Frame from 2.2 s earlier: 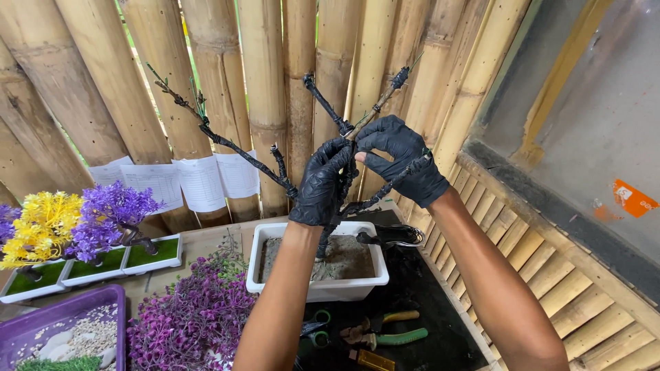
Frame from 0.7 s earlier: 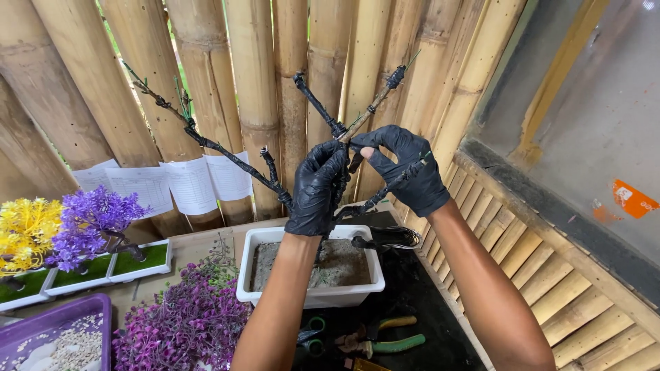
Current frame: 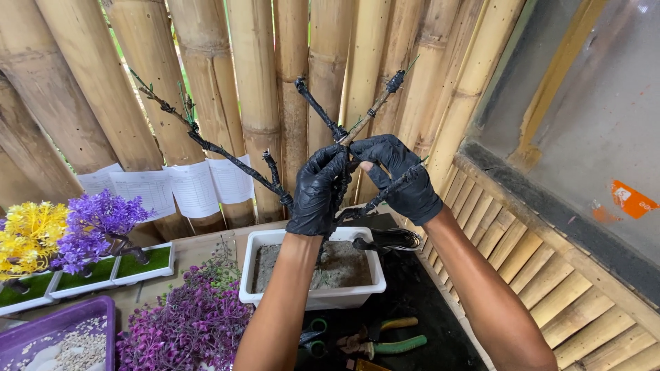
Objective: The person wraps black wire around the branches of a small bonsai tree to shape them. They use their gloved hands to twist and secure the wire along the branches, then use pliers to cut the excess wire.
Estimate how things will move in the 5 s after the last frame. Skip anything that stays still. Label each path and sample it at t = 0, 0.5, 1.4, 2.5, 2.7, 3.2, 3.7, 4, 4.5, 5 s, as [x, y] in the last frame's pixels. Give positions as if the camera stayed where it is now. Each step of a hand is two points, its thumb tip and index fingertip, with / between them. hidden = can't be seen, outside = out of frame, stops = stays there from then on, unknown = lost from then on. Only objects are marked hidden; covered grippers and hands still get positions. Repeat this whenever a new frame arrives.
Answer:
black plastic wrapping strip: [353, 161] [354, 158] [352, 152] [360, 147] [355, 147] [343, 143] [321, 141] [327, 136] [321, 140] [317, 153]
left hand: [349, 149]/[347, 145] [349, 148]/[347, 145] [346, 153]/[335, 149] [345, 162]/[335, 140] [366, 154]/[346, 152] [333, 142]/[328, 151] [307, 132]/[316, 144] [334, 128]/[342, 140] [294, 130]/[305, 133] [287, 156]/[298, 155]
right hand: [362, 162]/[358, 149] [356, 164]/[359, 156] [360, 167]/[365, 162] [368, 138]/[372, 151] [354, 145]/[359, 146] [341, 123]/[350, 142] [367, 145]/[364, 171] [367, 134]/[372, 159] [338, 147]/[340, 139] [325, 161]/[328, 149]

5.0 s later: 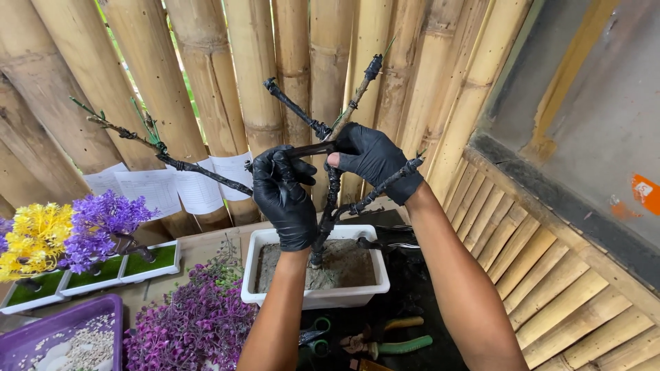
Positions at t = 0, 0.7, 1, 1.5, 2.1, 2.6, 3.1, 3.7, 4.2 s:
black plastic wrapping strip: [309, 150] [313, 133] [319, 129] [325, 130] [323, 135] [318, 140] [307, 124] [324, 126] [326, 126]
left hand: [278, 154]/[290, 153] [294, 119]/[306, 129] [312, 119]/[318, 125] [329, 132]/[337, 129] [305, 126]/[315, 132] [302, 131]/[308, 138] [348, 158]/[320, 144] [344, 162]/[326, 133] [341, 160]/[323, 127]
right hand: [319, 158]/[323, 146] [327, 149]/[321, 136] [330, 151]/[326, 135] [331, 153]/[329, 131] [324, 137]/[318, 124] [321, 139]/[317, 131] [317, 136]/[317, 131] [329, 132]/[334, 128] [336, 133]/[330, 125]

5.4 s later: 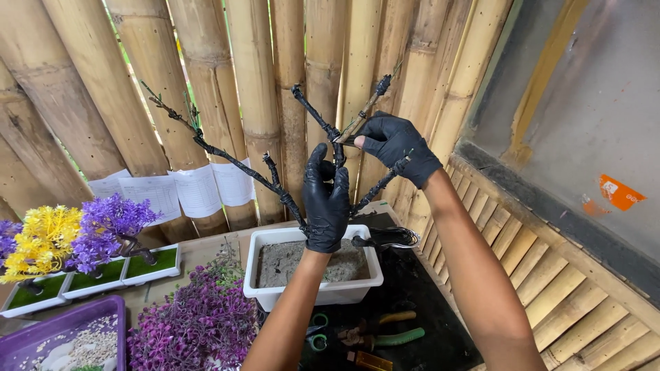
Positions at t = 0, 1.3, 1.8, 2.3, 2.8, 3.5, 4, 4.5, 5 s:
black plastic wrapping strip: [350, 141] [347, 144] [340, 148] [340, 139] [337, 145] [321, 145] stops
left hand: [341, 169]/[322, 147] [336, 161]/[338, 160] [342, 157]/[334, 135] [340, 140]/[334, 143] [329, 136]/[335, 139] [310, 139]/[322, 139] [311, 144]/[320, 142] [317, 151]/[320, 145] [311, 149]/[315, 143]
right hand: [355, 140]/[361, 138] [353, 137]/[360, 148] [346, 137]/[349, 145] [347, 136]/[350, 140] [372, 117]/[370, 128] [338, 154]/[340, 155] [338, 157]/[340, 155] [348, 160]/[350, 154] [377, 177]/[389, 160]

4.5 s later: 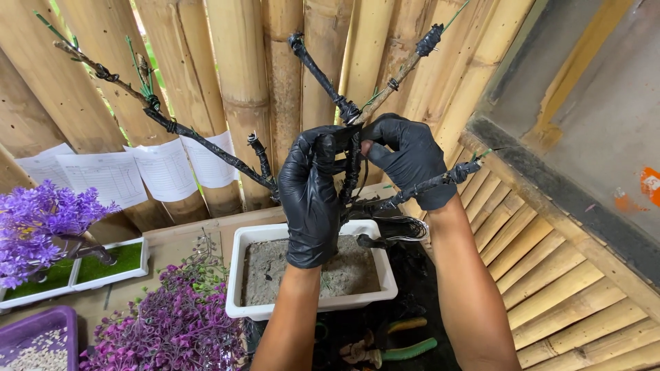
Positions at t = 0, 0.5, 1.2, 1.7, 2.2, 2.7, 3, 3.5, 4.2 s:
black plastic wrapping strip: [342, 135] [338, 135] [330, 141] [318, 140] [321, 143] [324, 146] [326, 146] [328, 145] [318, 141]
bunch of spare black plastic strips: hidden hidden hidden [332, 346] [334, 325] [398, 279] [399, 267] [403, 274] [421, 287]
left hand: [328, 139]/[333, 130] [320, 136]/[325, 126] [306, 147]/[325, 139] [299, 146]/[310, 136] [299, 151]/[311, 138] [300, 153]/[312, 140] [303, 153]/[307, 139] [306, 152]/[312, 139] [286, 149]/[300, 141]
right hand: [360, 145]/[362, 136] [393, 165]/[408, 144] [335, 348]/[337, 358] [320, 332]/[338, 336] [369, 323]/[360, 312] [408, 289]/[400, 270] [415, 282]/[416, 261] [403, 289]/[400, 286] [419, 268]/[407, 247]

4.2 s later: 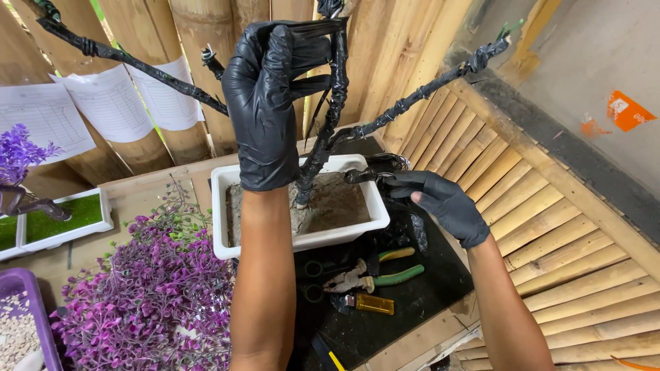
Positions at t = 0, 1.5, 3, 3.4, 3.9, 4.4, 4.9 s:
black plastic wrapping strip: [320, 29] [313, 26] [322, 39] [322, 38] [325, 36] [326, 39] [334, 39]
green-handled scissors: [304, 281] hidden [414, 62] [394, 89] [393, 60] [405, 54] [413, 45]
left hand: [281, 38]/[295, 33] [274, 34]/[297, 32] [298, 54]/[303, 64] [300, 53]/[306, 60] [295, 56]/[296, 56] [299, 56]/[303, 66] [309, 60]/[311, 68]
right hand: [412, 195]/[399, 176] [306, 285]/[301, 282] [408, 112]/[433, 110] [396, 100]/[382, 111] [407, 100]/[393, 56] [430, 75]/[403, 38] [438, 60]/[409, 25]

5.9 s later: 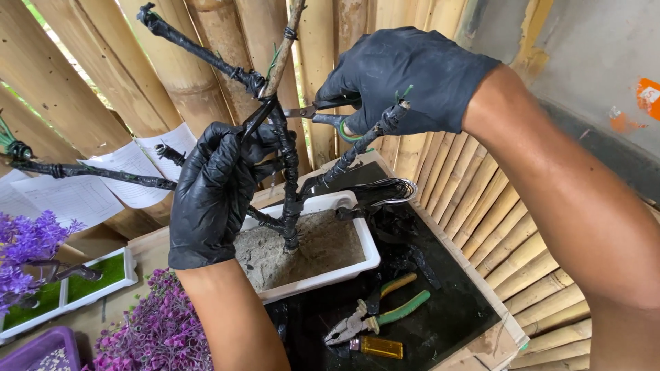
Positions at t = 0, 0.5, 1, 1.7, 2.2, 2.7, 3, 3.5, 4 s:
black plastic wrapping strip: [258, 117] [263, 119] [257, 120] [246, 124] [247, 123] [248, 122] [248, 123] [240, 120] [238, 122]
green-handled scissors: [320, 113] [335, 103] [302, 116] [293, 122] [300, 123] [386, 164] [350, 307] [307, 312] [273, 322]
left hand: [234, 145]/[233, 139] [242, 151]/[259, 142] [240, 147]/[262, 148] [228, 150]/[253, 142] [227, 150]/[251, 142] [232, 148]/[252, 156] [230, 149]/[249, 163] [216, 140]/[235, 149] [216, 141]/[230, 149]
right hand: [343, 133]/[321, 102] [369, 121]/[343, 83] [333, 136]/[317, 94] [344, 138]/[319, 95] [347, 131]/[323, 99] [409, 179]/[405, 153] [383, 319]/[375, 297] [346, 330]/[339, 324] [269, 167]/[255, 156]

